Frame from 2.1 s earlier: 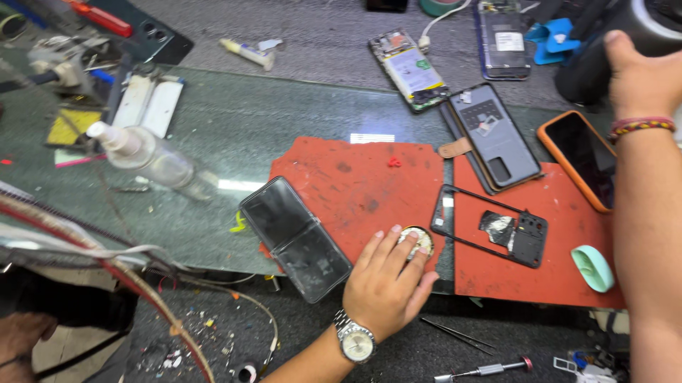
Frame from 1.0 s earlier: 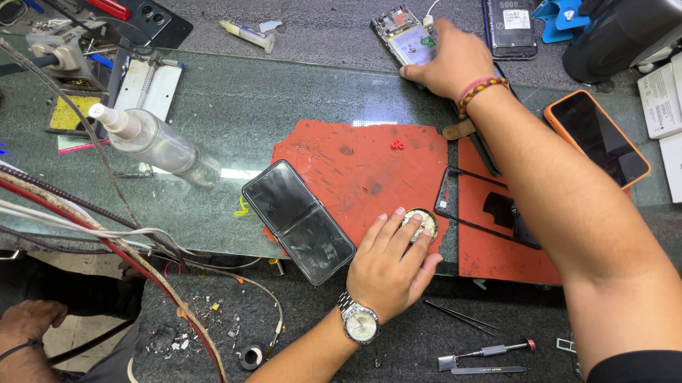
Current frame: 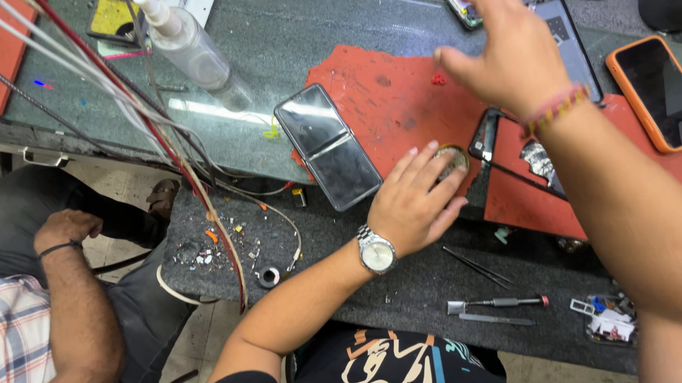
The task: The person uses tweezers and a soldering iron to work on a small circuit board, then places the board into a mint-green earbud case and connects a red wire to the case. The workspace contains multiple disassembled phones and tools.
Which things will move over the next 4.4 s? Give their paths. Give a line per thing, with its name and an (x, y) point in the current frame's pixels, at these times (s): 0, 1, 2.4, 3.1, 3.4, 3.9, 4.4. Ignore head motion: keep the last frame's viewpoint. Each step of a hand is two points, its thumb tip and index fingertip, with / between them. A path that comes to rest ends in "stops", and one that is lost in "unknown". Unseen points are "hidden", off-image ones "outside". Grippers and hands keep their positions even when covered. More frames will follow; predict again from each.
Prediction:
left hand: (462, 202)/(462, 166) (318, 254)/(296, 236) outside outside outside (352, 342)/(363, 330) (403, 335)/(410, 325)

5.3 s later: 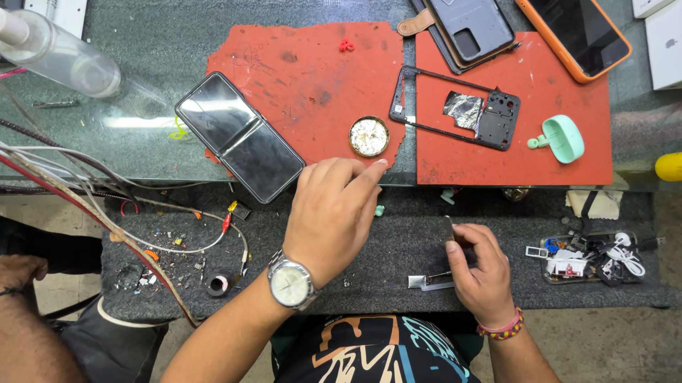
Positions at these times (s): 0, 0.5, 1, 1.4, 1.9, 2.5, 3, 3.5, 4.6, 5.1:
metal tweezers: (452, 232) (457, 236) (490, 238) (440, 202) (422, 217) (420, 229) (429, 227) (431, 222) stops
round gold solder tin: (369, 136) (369, 136) (369, 136) (373, 130) (370, 99) stops
left hand: (372, 190)/(381, 165) (346, 178)/(353, 158) (341, 161)/(348, 120) (345, 157)/(354, 117) (348, 148)/(354, 107) (346, 144)/(350, 103) stops
right hand: (450, 243)/(454, 226) (454, 245)/(464, 221) (467, 241)/(460, 211) (404, 163)/(390, 157) (393, 162)/(381, 146) (382, 168)/(377, 154) (387, 164)/(381, 153) (388, 159)/(380, 152) stops

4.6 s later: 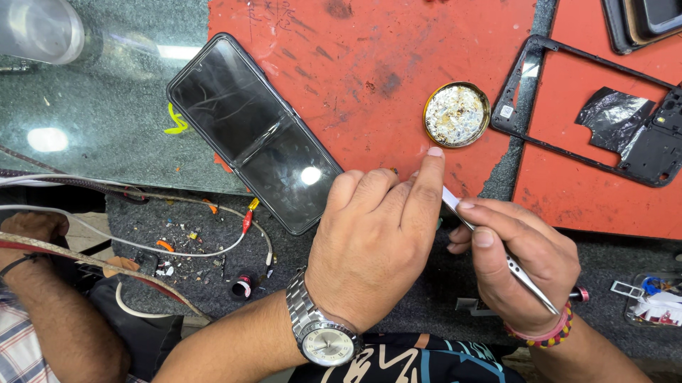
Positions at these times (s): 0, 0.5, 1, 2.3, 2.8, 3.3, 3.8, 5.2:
metal tweezers: (502, 253) (503, 257) (505, 257) (513, 260) (512, 257) (515, 262) (520, 262) (511, 244)
left hand: (423, 208)/(434, 147) (421, 207)/(433, 146) (424, 208)/(435, 147) (421, 207)/(432, 145) (404, 235)/(437, 158) (380, 224)/(406, 165) (410, 223)/(425, 176) (409, 218)/(412, 189)
right hand: (480, 226)/(465, 210) (480, 226)/(465, 212) (483, 227)/(467, 213) (489, 228)/(470, 214) (498, 230)/(477, 213) (499, 237)/(477, 220) (500, 242)/(483, 224) (473, 231)/(469, 208)

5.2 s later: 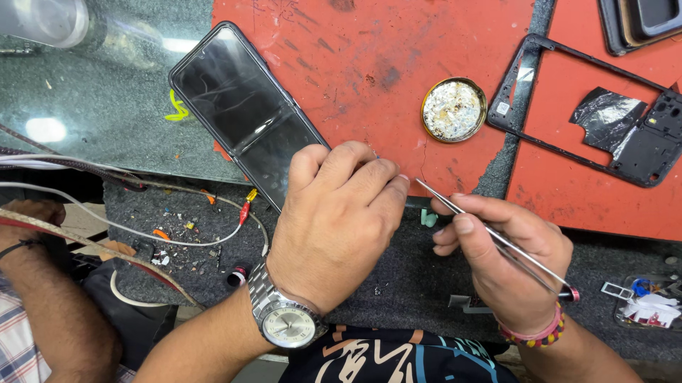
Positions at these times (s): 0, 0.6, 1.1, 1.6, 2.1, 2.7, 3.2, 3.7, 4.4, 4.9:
metal tweezers: (493, 236) (478, 244) (479, 242) (475, 243) (482, 242) (474, 242) (482, 243) (474, 237) (436, 270) (417, 287)
left hand: (397, 207)/(401, 181) (396, 208)/(397, 182) (397, 210)/(396, 185) (397, 210)/(398, 186) (396, 210)/(396, 186) (397, 210)/(396, 190) (396, 211)/(395, 191) (396, 211)/(395, 193) (390, 253)/(405, 230) outside
right hand: (458, 223)/(456, 201) (446, 223)/(445, 208) (443, 223)/(444, 205) (444, 225)/(444, 209) (446, 224)/(444, 207) (444, 227)/(443, 211) (450, 223)/(445, 209) (448, 223)/(444, 208) (433, 313)/(449, 281) (454, 342)/(458, 331)

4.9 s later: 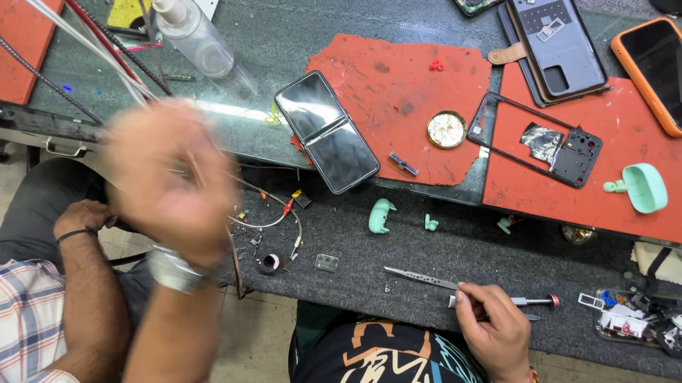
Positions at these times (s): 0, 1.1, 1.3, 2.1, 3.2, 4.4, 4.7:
black soldering iron: hidden hidden hidden (601, 227) (489, 162) stops
right hand: (456, 294)/(459, 285) (453, 294)/(457, 286) (451, 300)/(457, 292) (620, 288)/(594, 247) (469, 158)/(471, 145) (465, 162)/(465, 149) (466, 161)/(466, 149)

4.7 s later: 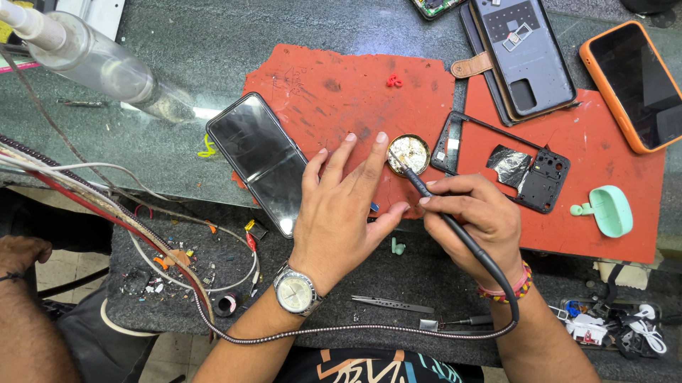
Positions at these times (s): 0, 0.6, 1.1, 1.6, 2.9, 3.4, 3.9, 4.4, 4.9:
small blue circuit board: (374, 207) (374, 207) (374, 207) (374, 207) (367, 203) (369, 204) (367, 206) (351, 188) (352, 190)
black soldering iron: (449, 219) (449, 220) (450, 216) (454, 210) (494, 235) (484, 218) (474, 219) (474, 240) (466, 233)
left hand: (405, 209)/(380, 133) (404, 210)/(382, 134) (404, 210)/(381, 133) (405, 211)/(382, 134) (381, 221)/(366, 174) (379, 213)/(368, 176) (375, 216)/(372, 177) (374, 215)/(375, 183) (372, 213)/(371, 193)
right hand: (427, 210)/(426, 199) (427, 213)/(427, 201) (430, 205)/(429, 193) (431, 199)/(434, 188) (454, 228)/(467, 225) (443, 201)/(454, 195) (431, 203)/(437, 194) (433, 240)/(441, 233) (430, 237)/(438, 228)

